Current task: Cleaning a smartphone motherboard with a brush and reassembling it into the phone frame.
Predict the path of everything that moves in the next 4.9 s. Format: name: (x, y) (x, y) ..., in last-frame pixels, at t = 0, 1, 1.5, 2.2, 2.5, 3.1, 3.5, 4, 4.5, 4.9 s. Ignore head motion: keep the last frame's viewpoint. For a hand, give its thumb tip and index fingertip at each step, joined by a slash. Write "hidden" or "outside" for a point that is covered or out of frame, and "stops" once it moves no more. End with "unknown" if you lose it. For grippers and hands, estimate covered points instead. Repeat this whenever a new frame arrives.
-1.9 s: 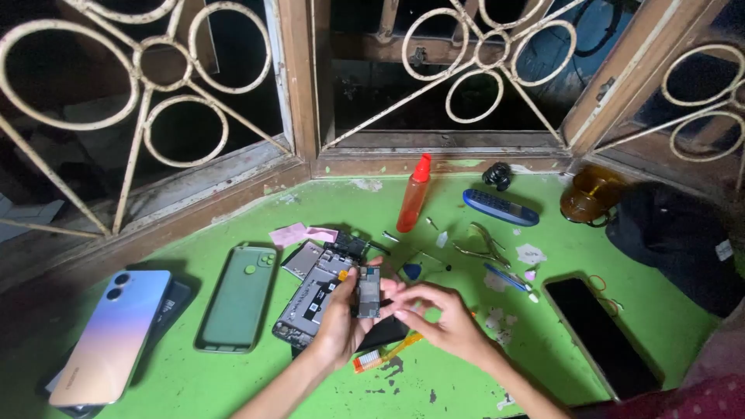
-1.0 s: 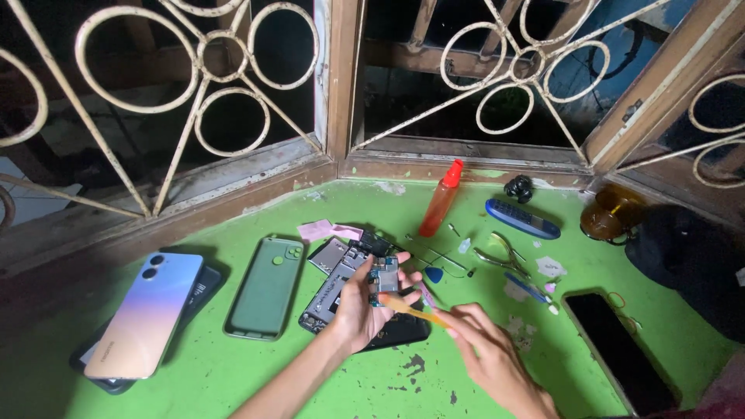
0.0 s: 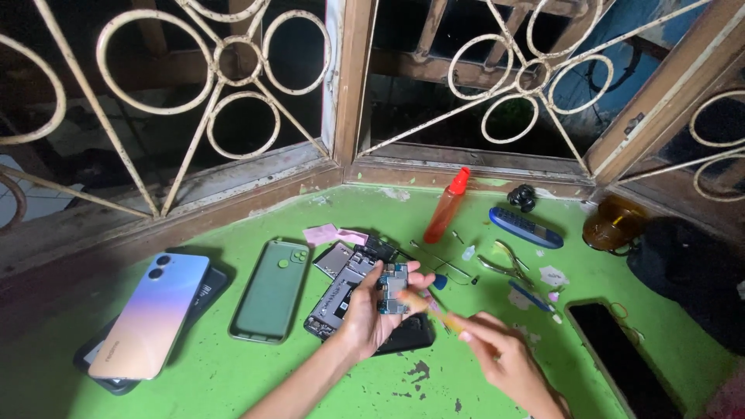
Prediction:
blue phone motherboard: (393, 289) (399, 300) (402, 310) (403, 312) (405, 314) (404, 311) (404, 309) (402, 307) (400, 306) (373, 277)
orange toothbrush: (449, 322) (465, 304) (461, 312) (457, 313) (456, 313) (451, 323) (452, 337) (446, 333) (446, 346) (507, 332)
left hand: (379, 264)/(417, 267) (390, 268)/(425, 276) (397, 274)/(434, 295) (388, 270)/(428, 296) (389, 270)/(431, 294) (385, 268)/(432, 286) (385, 268)/(432, 283) (383, 266)/(430, 281) (381, 265)/(428, 282) (347, 241)/(396, 248)
right hand: (464, 339)/(451, 316) (476, 324)/(468, 298) (478, 332)/(463, 307) (474, 334)/(460, 307) (471, 333)/(456, 304) (472, 343)/(450, 316) (473, 356)/(456, 329) (468, 355)/(449, 324) (467, 361)/(447, 334) (520, 358)/(509, 330)

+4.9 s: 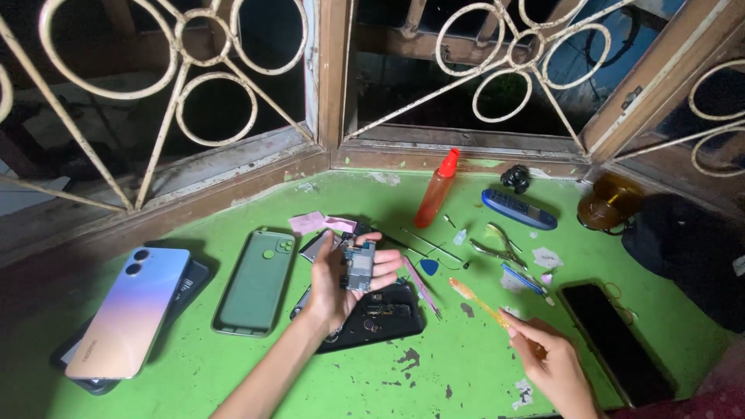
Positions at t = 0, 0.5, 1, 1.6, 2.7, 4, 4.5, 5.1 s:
blue phone motherboard: (360, 265) (352, 263) (356, 267) (356, 266) (366, 279) (301, 234) (263, 223) (332, 239)
orange toothbrush: (498, 317) (490, 315) (510, 333) stops
pink wipe: (340, 223) (340, 223) (340, 223) (340, 223) (340, 223) (340, 223) (339, 224) (344, 205)
tiny black camera module: hidden hidden hidden hidden (424, 247) (478, 291) stops
left hand: (330, 230)/(383, 235) (325, 227)/(377, 238) (328, 231)/(383, 241) (327, 232)/(379, 238) (345, 239)/(393, 254) (272, 209)/(313, 200) (229, 216)/(270, 191) (327, 215)/(348, 213)
right hand: (512, 341)/(501, 314) (503, 335)/(495, 315) (386, 298)/(380, 296) (379, 300)/(377, 298) (428, 250)/(419, 236) (500, 308)/(495, 291) (362, 238)/(354, 222) (358, 218)/(344, 216)

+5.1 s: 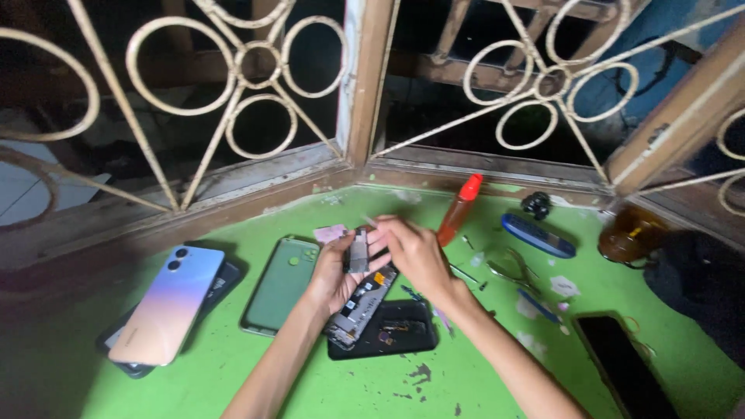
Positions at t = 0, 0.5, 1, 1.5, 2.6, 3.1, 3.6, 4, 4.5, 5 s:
blue phone motherboard: (357, 253) (405, 266) (407, 274) (409, 279) (399, 291) (403, 275) (401, 284) (406, 278) (395, 279) (400, 294)
pink wipe: (371, 221) (413, 245) (454, 239) (427, 269) (413, 267) (395, 315) (526, 312) (518, 316) (509, 322) (508, 321)
left hand: (355, 230)/(375, 229) (411, 238)/(427, 243) (412, 251)/(430, 252) (410, 252)/(436, 253) (395, 257)/(419, 270) (384, 257)/(423, 263) (386, 254)/(419, 260) (393, 247)/(428, 254) (380, 249)/(415, 254) (407, 279)/(426, 277)
right hand: (384, 235)/(371, 232) (442, 278)/(415, 258) (464, 247)/(460, 236) (441, 298)/(414, 277) (414, 294)/(400, 291) (409, 319)/(394, 315) (528, 315)/(514, 304) (501, 338)/(482, 331) (514, 328)/(497, 316) (513, 331)/(499, 307)

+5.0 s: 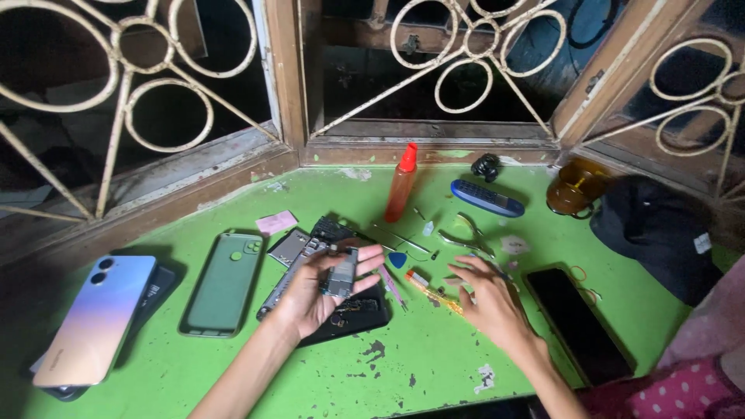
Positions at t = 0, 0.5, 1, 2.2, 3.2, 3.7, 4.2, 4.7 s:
blue phone motherboard: (341, 274) (362, 294) (394, 278) (405, 280) (387, 250) (378, 215) (389, 221) (383, 227)
opened phone frame: (287, 283) (287, 283) (287, 283) (319, 282) (322, 260) (347, 264) (344, 270) (341, 274)
left hand: (347, 258)/(367, 254) (354, 280)/(364, 286) (352, 358)/(372, 314) (315, 284)/(295, 279) (324, 263)/(315, 235) (365, 254)/(354, 236) (364, 269)/(347, 243) (362, 265)/(339, 237)
right hand: (465, 293)/(451, 272) (380, 323)/(370, 316) (414, 279)/(413, 266) (412, 287)/(414, 272) (388, 252)/(394, 221) (379, 218)/(381, 200) (390, 213)/(398, 193) (390, 221)/(392, 203)

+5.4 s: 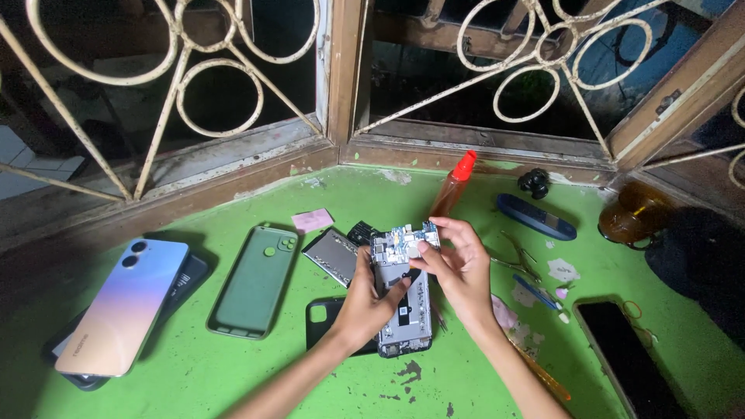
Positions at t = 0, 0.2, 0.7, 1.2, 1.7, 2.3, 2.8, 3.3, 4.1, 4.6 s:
left hand: (409, 277)/(394, 255) (411, 280)/(396, 251) (415, 280)/(397, 255) (413, 276)/(395, 250) (392, 263)/(397, 253) (392, 265)/(401, 252) (393, 267)/(403, 252) (392, 265)/(399, 249) (385, 254)/(391, 244) (411, 280)/(392, 245)
right hand: (419, 247)/(428, 222) (413, 251)/(422, 218) (408, 258)/(416, 224) (405, 257)/(418, 229) (409, 253)/(420, 225) (407, 253)/(418, 227) (408, 254)/(419, 228) (407, 258)/(416, 229) (416, 259)/(417, 224) (411, 268)/(414, 227)

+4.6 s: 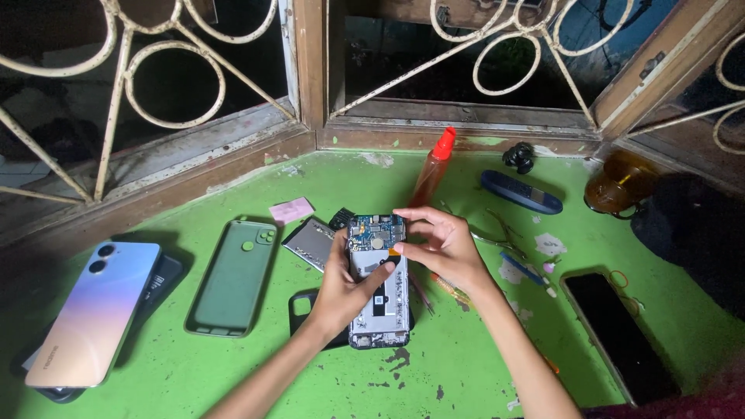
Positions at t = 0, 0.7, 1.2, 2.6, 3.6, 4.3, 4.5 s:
blue phone motherboard: (377, 232) (379, 232) (379, 233) (415, 280) (424, 301) (420, 301) (419, 295)
opened phone frame: (378, 283) (379, 282) (378, 283) (380, 320) (384, 338) stops
left hand: (393, 266)/(372, 232) (370, 247)/(377, 233) (370, 247)/(375, 232) (398, 284)/(392, 259) (412, 304)/(417, 271) (411, 300)/(416, 276) (410, 295)/(420, 276)
right hand: (393, 254)/(395, 211) (394, 254)/(394, 213) (397, 256)/(395, 215) (477, 303)/(469, 296) (420, 280)/(409, 272) (413, 286)/(407, 280) (414, 279)/(402, 276)

